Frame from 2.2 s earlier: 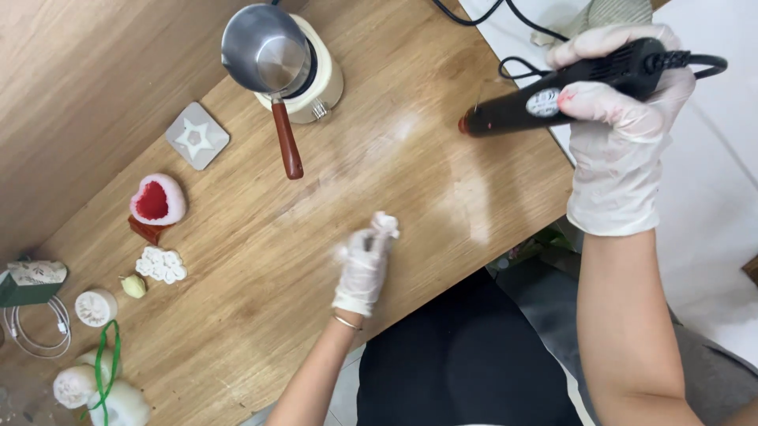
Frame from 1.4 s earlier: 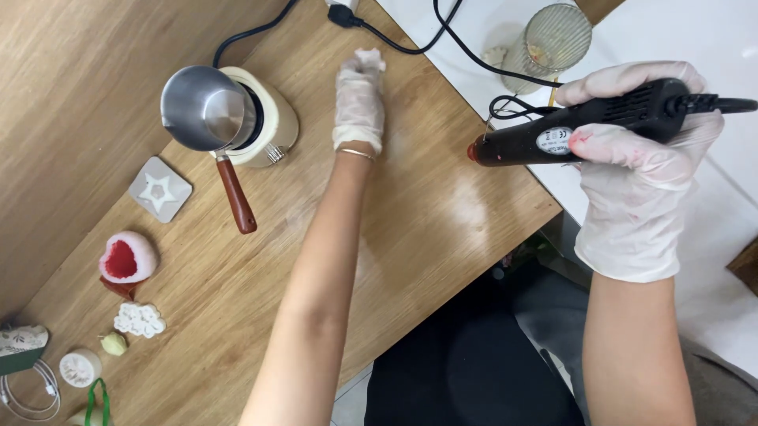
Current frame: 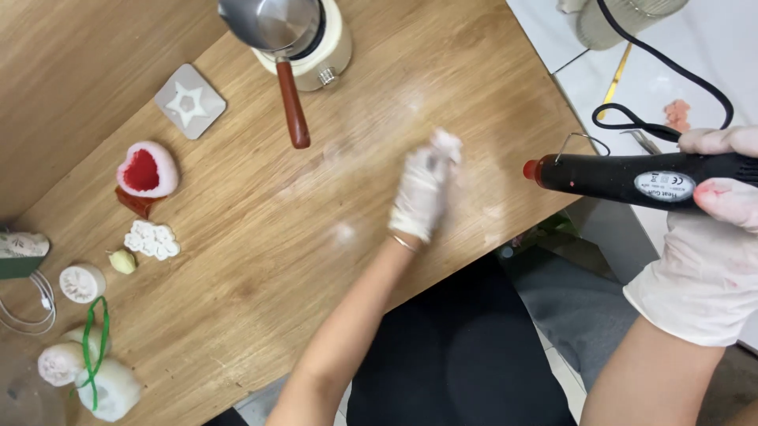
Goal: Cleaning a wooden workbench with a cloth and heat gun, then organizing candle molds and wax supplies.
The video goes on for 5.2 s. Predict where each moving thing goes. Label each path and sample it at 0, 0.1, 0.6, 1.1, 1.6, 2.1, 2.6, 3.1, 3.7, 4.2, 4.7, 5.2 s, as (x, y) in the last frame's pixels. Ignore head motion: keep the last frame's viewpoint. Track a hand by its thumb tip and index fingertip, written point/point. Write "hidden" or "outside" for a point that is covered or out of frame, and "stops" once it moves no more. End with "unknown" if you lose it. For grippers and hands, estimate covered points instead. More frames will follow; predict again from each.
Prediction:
black heat gun with red nozzle: (659, 180) (638, 177) (515, 218) (488, 248) (412, 278) (348, 314) (242, 328) (222, 317) (210, 306) (120, 283) (136, 272) (23, 251)
crumpled white wiping cloth: (445, 146) (480, 217) (370, 199) (310, 194) (270, 299) (324, 284) (163, 347) (212, 239) (173, 225) (138, 256) (74, 200) (113, 266)
flat white flower-cluster mold: (152, 240) (152, 240) (152, 240) (152, 240) (152, 240) (152, 240) (152, 240) (152, 240) (130, 232) (119, 264) (109, 295) (109, 295)
pale green wax flower bud: (123, 262) (123, 262) (123, 262) (123, 262) (123, 262) (123, 262) (123, 262) (123, 262) (100, 259) (89, 316) stops
translucent red-orange sheet: (136, 202) (136, 202) (136, 202) (136, 202) (136, 202) (136, 202) (136, 202) (136, 202) (120, 203) (118, 207) (46, 200) (19, 215)
left hand: (445, 154)/(450, 161) (474, 222)/(477, 212) (370, 216)/(376, 213) (324, 216)/(329, 210) (272, 307)/(279, 307) (325, 301)/(315, 286) (163, 341)/(180, 343) (210, 242)/(206, 233) (172, 232)/(170, 216) (137, 260)/(140, 250) (67, 197)/(70, 194) (114, 269)/(117, 266)
right hand: (703, 200)/(723, 171) (674, 204)/(691, 177) (530, 235)/(554, 214) (517, 264)/(526, 231) (432, 289)/(437, 260) (366, 324)/(363, 301) (247, 333)/(243, 313) (225, 325)/(221, 304) (213, 317)/(210, 296) (118, 292)/(110, 268) (135, 277)/(130, 262) outside

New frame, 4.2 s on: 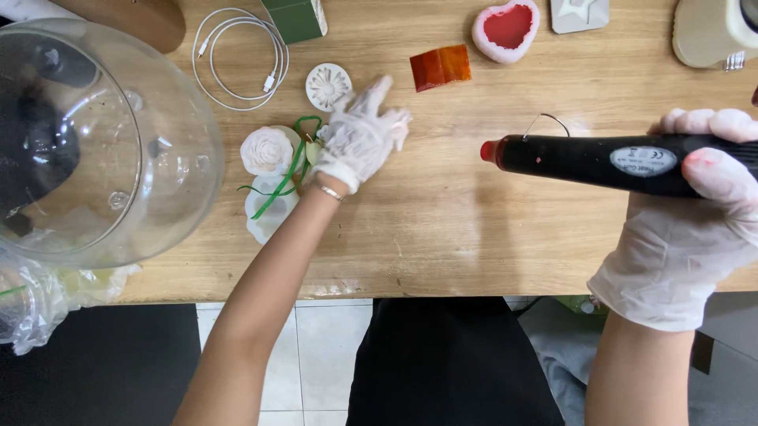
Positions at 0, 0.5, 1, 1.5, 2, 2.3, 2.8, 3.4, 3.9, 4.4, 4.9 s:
black heat gun with red nozzle: (634, 162) (636, 161) (510, 51) (506, 54) (510, 60) (536, 56) (623, 77) (700, 102) (702, 110) outside outside
crumpled white wiping cloth: (398, 127) (371, 25) (356, 118) (367, 128) (367, 125) (393, 65) (412, 66) (456, 48) (446, 166) (524, 192) (511, 112)
flat white flower-cluster mold: (378, 121) (338, 144) stops
translucent red-orange sheet: (441, 67) (366, 4) outside outside stops
left hand: (399, 130)/(400, 122) (377, 17)/(368, 17) (358, 122)/(355, 121) (374, 149)/(371, 123) (371, 117)/(365, 123) (383, 84)/(394, 58) (420, 98)/(428, 64) (445, 69)/(460, 34) (423, 155)/(454, 146) (501, 198)/(532, 191) (484, 143)/(518, 108)
right hand: (689, 174)/(719, 146) (677, 168)/(713, 153) (540, 26)/outside (535, 14)/outside (534, 21)/(563, 13) (576, 28)/(609, 15) (661, 55)/(679, 49) (740, 90)/outside (755, 102)/outside outside outside

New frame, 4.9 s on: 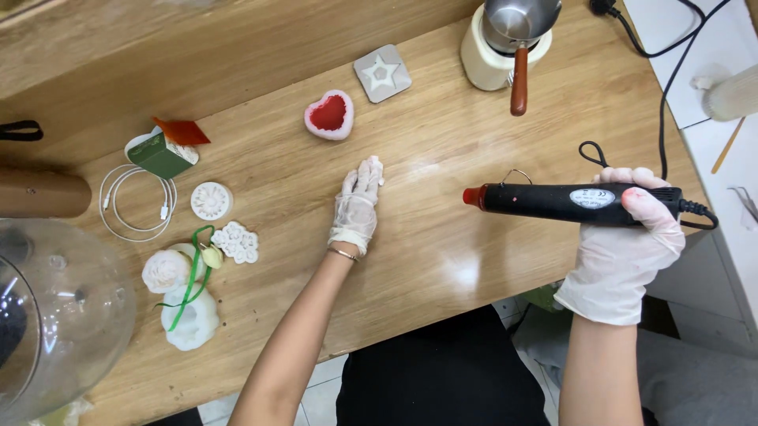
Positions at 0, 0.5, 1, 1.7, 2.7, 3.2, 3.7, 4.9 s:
black heat gun with red nozzle: (578, 202) (682, 165) outside outside outside outside (531, 1) outside
crumpled white wiping cloth: (373, 168) (434, 110) (494, 100) (606, 85) (436, 167) (443, 173) (443, 166) (439, 167)
cream electric wax warmer: (500, 57) (500, 57) (509, 61) (643, 41) (664, 27) stops
steel melting pot with wooden handle: (521, 14) (521, 14) (520, 19) (677, 0) outside stops
left hand: (363, 198)/(376, 163) (439, 128)/(438, 104) (499, 104)/(467, 37) (641, 84)/(594, 14) (441, 170)/(435, 159) (440, 172)/(440, 165) (437, 169)/(427, 155) (433, 173)/(428, 158)
right hand: (629, 200)/(647, 182) (750, 157)/(754, 134) outside outside outside outside outside outside

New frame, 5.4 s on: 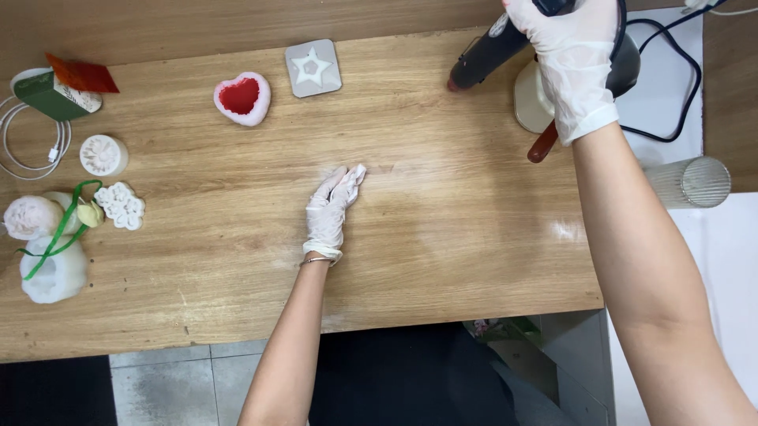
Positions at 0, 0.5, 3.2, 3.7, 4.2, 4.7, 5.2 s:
black heat gun with red nozzle: (502, 40) (659, 100) (598, 73) (521, 64) (459, 57) (408, 51) (318, 47)
crumpled white wiping cloth: (355, 179) (408, 68) (400, 148) (354, 75) (503, 93) (308, 189) (279, 211)
gray square star mold: (313, 67) (313, 67) (313, 67) (337, 68) (480, 92) (433, 108) (433, 108)
left hand: (347, 183)/(348, 167) (395, 102)/(409, 57) (407, 181)/(407, 143) (360, 66)/(313, 60) (503, 109)/(478, 83) (313, 197)/(308, 205) (281, 224)/(275, 217)
right hand: outside (678, 88)/(732, 67) (656, 53)/(643, 47) unknown

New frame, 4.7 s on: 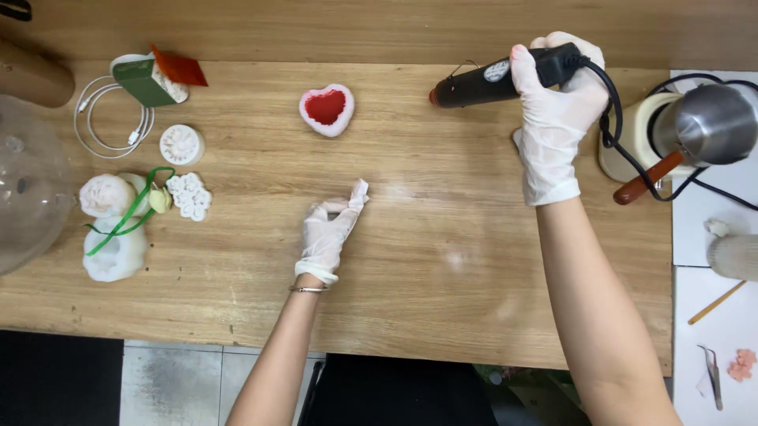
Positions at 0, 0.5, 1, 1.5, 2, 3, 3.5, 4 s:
black heat gun with red nozzle: (503, 78) (412, 60) (487, 79) (499, 102) (585, 107) (682, 156) (691, 156) (625, 141)
crumpled white wiping cloth: (359, 194) (325, 211) (354, 171) (368, 138) (422, 133) (500, 154) (497, 134) (371, 129)
left hand: (363, 203)/(357, 210) (325, 224)/(321, 217) (350, 190)/(352, 164) (362, 159)/(361, 130) (410, 146)/(424, 115) (477, 158)/(490, 144) (480, 143)/(493, 126) (368, 158)/(359, 128)
right hand: (518, 50)/(554, 37) (412, 32)/(443, 18) (500, 54)/(532, 39) (517, 74)/(549, 64) (618, 82)/(647, 81) (738, 151)/(749, 149) outside/(744, 154) (691, 146)/(684, 130)

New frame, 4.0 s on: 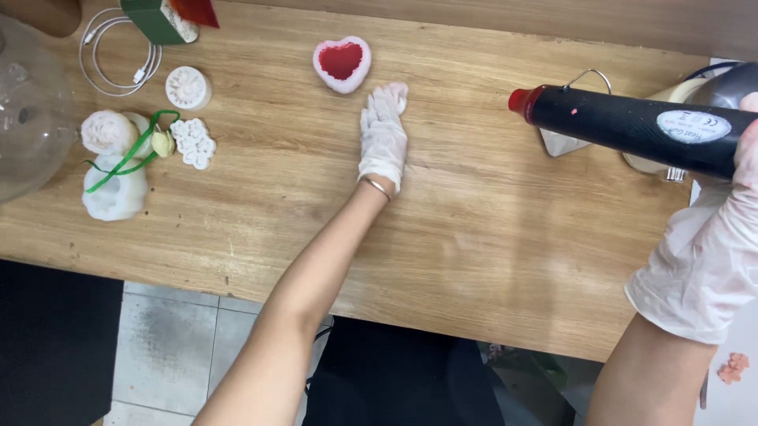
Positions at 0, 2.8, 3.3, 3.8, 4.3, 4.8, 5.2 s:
black heat gun with red nozzle: (675, 131) hidden outside (686, 290) (683, 296) stops
crumpled white wiping cloth: (394, 96) (497, 208) (475, 240) (253, 137) (406, 199) (423, 286) (339, 218)
left hand: (388, 126)/(382, 94) (485, 242)/(493, 212) (458, 262)/(470, 241) (269, 172)/(270, 148) (383, 224)/(406, 204) (394, 292)/(412, 292) (314, 240)/(338, 227)

